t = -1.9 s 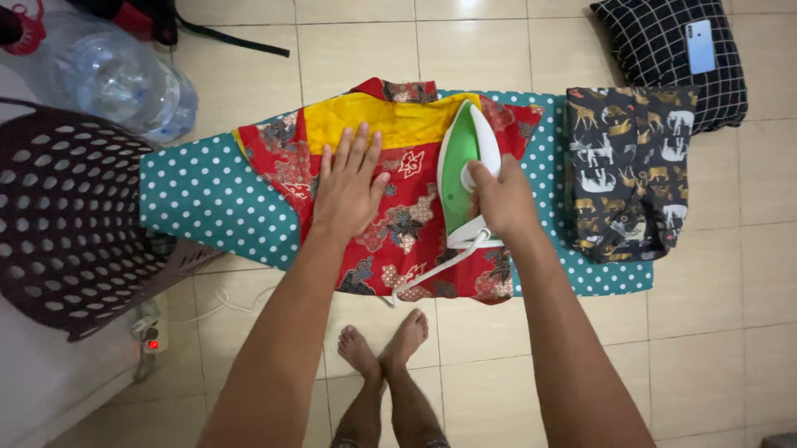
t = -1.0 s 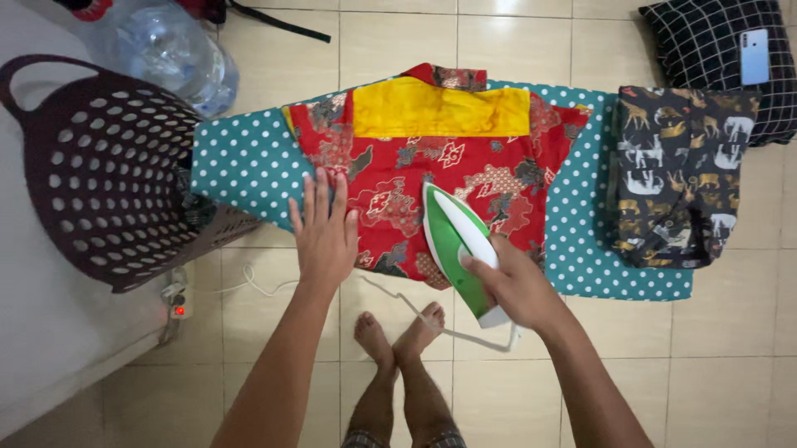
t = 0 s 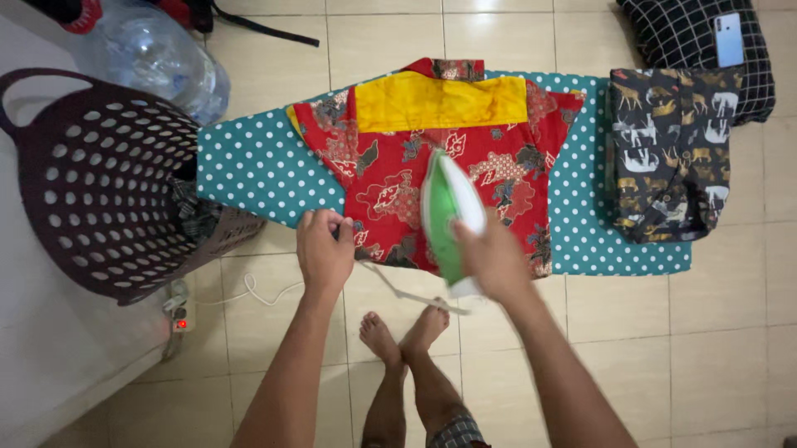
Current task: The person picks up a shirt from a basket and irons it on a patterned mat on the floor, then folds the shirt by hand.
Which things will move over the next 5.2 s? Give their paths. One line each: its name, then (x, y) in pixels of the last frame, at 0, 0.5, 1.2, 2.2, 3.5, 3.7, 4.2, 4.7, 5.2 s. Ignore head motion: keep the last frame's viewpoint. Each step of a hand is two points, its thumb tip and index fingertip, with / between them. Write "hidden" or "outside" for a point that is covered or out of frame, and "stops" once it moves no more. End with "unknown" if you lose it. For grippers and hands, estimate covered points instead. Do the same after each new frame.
green and white iron: (452, 220) (488, 256) (227, 144) (235, 161) (235, 161) (235, 161) (287, 140) (577, 106) (566, 128)
left hand: (350, 220)/(341, 223) (350, 216)/(339, 220) (266, 186)/(249, 182) (374, 190)/(355, 186) (391, 192)/(374, 176) (323, 221)/(282, 229) (335, 148)/(312, 163) (501, 177)/(481, 134) (492, 188)/(474, 138)
right hand: (456, 223)/(479, 219) (491, 258)/(499, 272) (342, 208)/(347, 180) (554, 111)/(554, 106) (505, 157)/(534, 132) (400, 223)/(414, 189) (345, 236)/(354, 193) (589, 105)/(587, 121) (580, 119)/(574, 134)

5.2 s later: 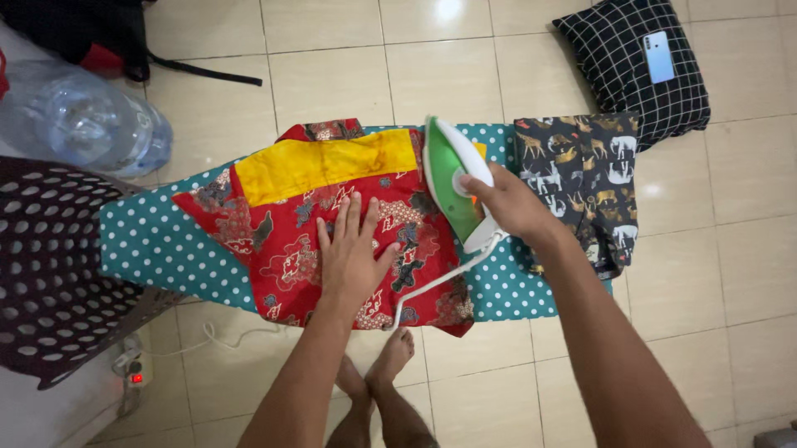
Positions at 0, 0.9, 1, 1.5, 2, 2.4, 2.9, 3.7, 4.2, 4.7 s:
green and white iron: (460, 182) (329, 287) (284, 304) (211, 289) (183, 246) (169, 252) (10, 270) (23, 285) stops
red and yellow patterned shirt: (349, 224) (345, 223) (348, 227) (364, 226) (362, 226) (341, 231) (317, 241) (341, 236) (338, 247) (307, 172)
left hand: (394, 246)/(372, 197) (198, 203)/(160, 185) (207, 198)/(181, 185) (202, 214)/(185, 202) (205, 219)/(188, 211) (186, 219)/(177, 229) (131, 282)/(115, 276) (287, 315)/(264, 311) (305, 328)/(299, 317) (128, 150)/(161, 138)
right hand: (463, 178)/(468, 187) (347, 321)/(352, 298) (308, 320)/(316, 309) (252, 281)/(274, 287) (211, 232)/(242, 227) (203, 242)/(237, 229) (261, 262)/(271, 239) (420, 292)/(436, 290) (428, 318)/(422, 307) (486, 98)/(465, 79)

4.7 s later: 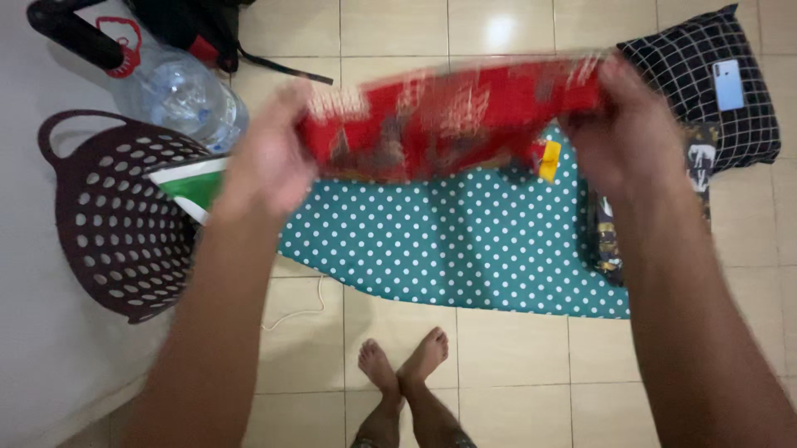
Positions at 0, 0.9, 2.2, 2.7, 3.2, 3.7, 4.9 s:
green and white iron: (197, 184) (197, 184) (310, 202) (381, 223) (481, 214) (478, 174) (406, 225)
red and yellow patterned shirt: (448, 118) (422, 190) (415, 196) stops
left hand: (297, 92)/(318, 88) (339, 251)/(323, 252) (290, 191)/(295, 211) (337, 228)/(335, 225) (420, 217)/(397, 184) (420, 221)/(397, 186) (340, 274)/(340, 257)
right hand: (615, 64)/(592, 49) (524, 241)/(531, 236) (297, 260)/(319, 229) (383, 224)/(407, 219) (479, 206)/(499, 205) (475, 160)/(497, 160) (409, 244)/(420, 225)

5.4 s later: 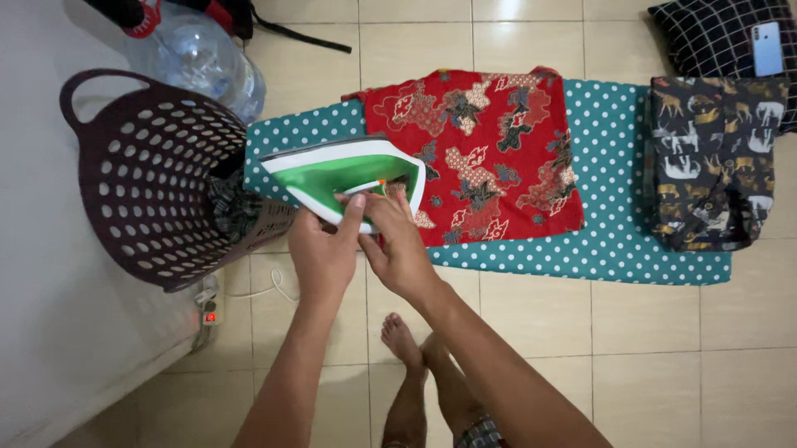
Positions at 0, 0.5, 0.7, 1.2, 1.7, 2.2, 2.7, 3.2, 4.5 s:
green and white iron: (351, 182) (293, 156) (292, 155) (291, 144) stops
red and yellow patterned shirt: (473, 156) (476, 159) (480, 157) (494, 122) (582, 97) (523, 113) (481, 150) (479, 154) (472, 152)
left hand: (357, 204)/(349, 201) (318, 178)/(299, 177) (314, 182)/(298, 180) (368, 209)/(341, 210) (392, 46)/(399, 11) (397, 196)/(422, 163) (394, 187)/(376, 173) (381, 208)/(369, 199) (462, 245)/(457, 204)
right hand: (357, 237)/(358, 207) (396, 239)/(413, 223) (423, 226)/(427, 217) (511, 219)/(536, 207) (755, 63)/(737, 63) (680, 177)/(670, 166) (611, 184)/(604, 183) (603, 198)/(609, 192) (490, 218)/(497, 192)

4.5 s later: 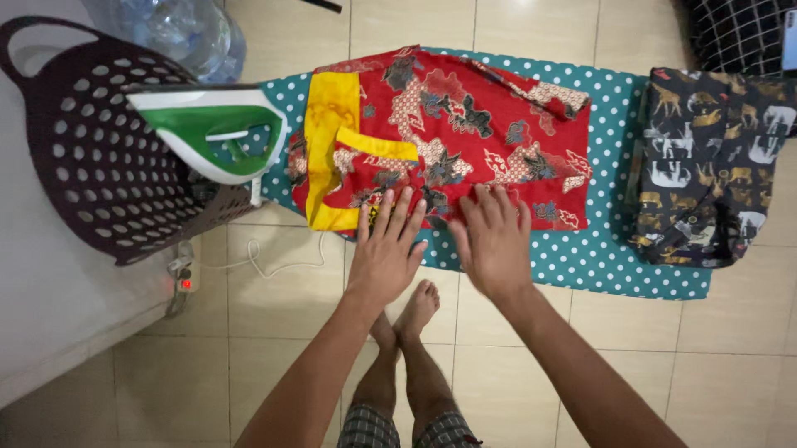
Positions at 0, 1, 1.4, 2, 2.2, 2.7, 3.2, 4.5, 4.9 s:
red and yellow patterned shirt: (442, 143) (442, 143) (442, 143) (452, 135) (447, 138) (459, 148) (460, 156) (457, 156) (448, 161)
left hand: (425, 245)/(421, 200) (391, 231)/(366, 186) (441, 233)/(435, 188) (355, 61)/(325, 52) (344, 43)/(312, 25) (355, 97)/(356, 72) (351, 130)/(346, 104) (337, 170)/(342, 165) (316, 147)/(323, 128)
right hand: (451, 221)/(461, 193) (500, 182)/(509, 166) (515, 183)/(521, 176) (553, 92)/(572, 48) (556, 79)/(569, 35) (588, 108)/(590, 94) (589, 146)/(584, 130) (389, 148)/(373, 104) (376, 145)/(385, 105)

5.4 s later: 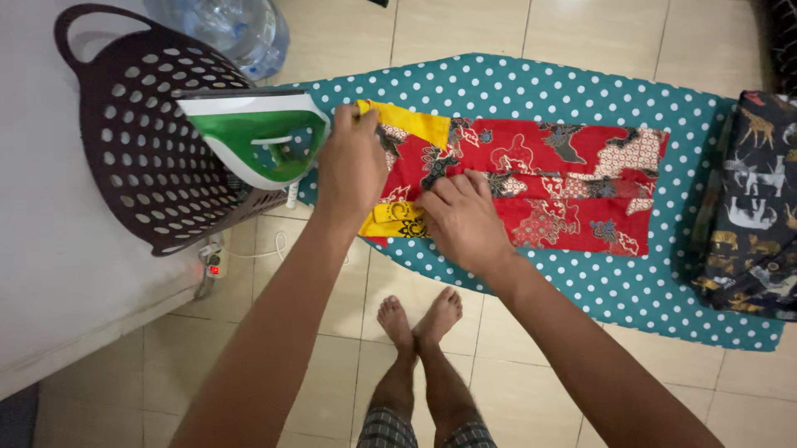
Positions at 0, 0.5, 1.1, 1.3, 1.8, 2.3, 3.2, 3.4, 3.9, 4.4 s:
red and yellow patterned shirt: (504, 184) (500, 182) (499, 181) (499, 181) (490, 182) (498, 181) (428, 184) (428, 184) (428, 185) (430, 173)
left hand: (376, 140)/(374, 110) (367, 170)/(360, 140) (432, 164)/(416, 111) (439, 175)/(415, 111) (517, 215)/(512, 154) (519, 221)/(518, 158) (398, 255)/(390, 236) (400, 179)/(381, 151) (435, 121)/(434, 118) (443, 248)/(434, 208)
right hand: (428, 218)/(418, 205) (440, 218)/(437, 206) (511, 175)/(531, 130) (572, 169)/(604, 125) (635, 178)/(653, 192) (638, 154)/(637, 157) (509, 173)/(519, 179) (487, 226)/(507, 197) (482, 249)/(489, 222) (510, 140)/(519, 125)

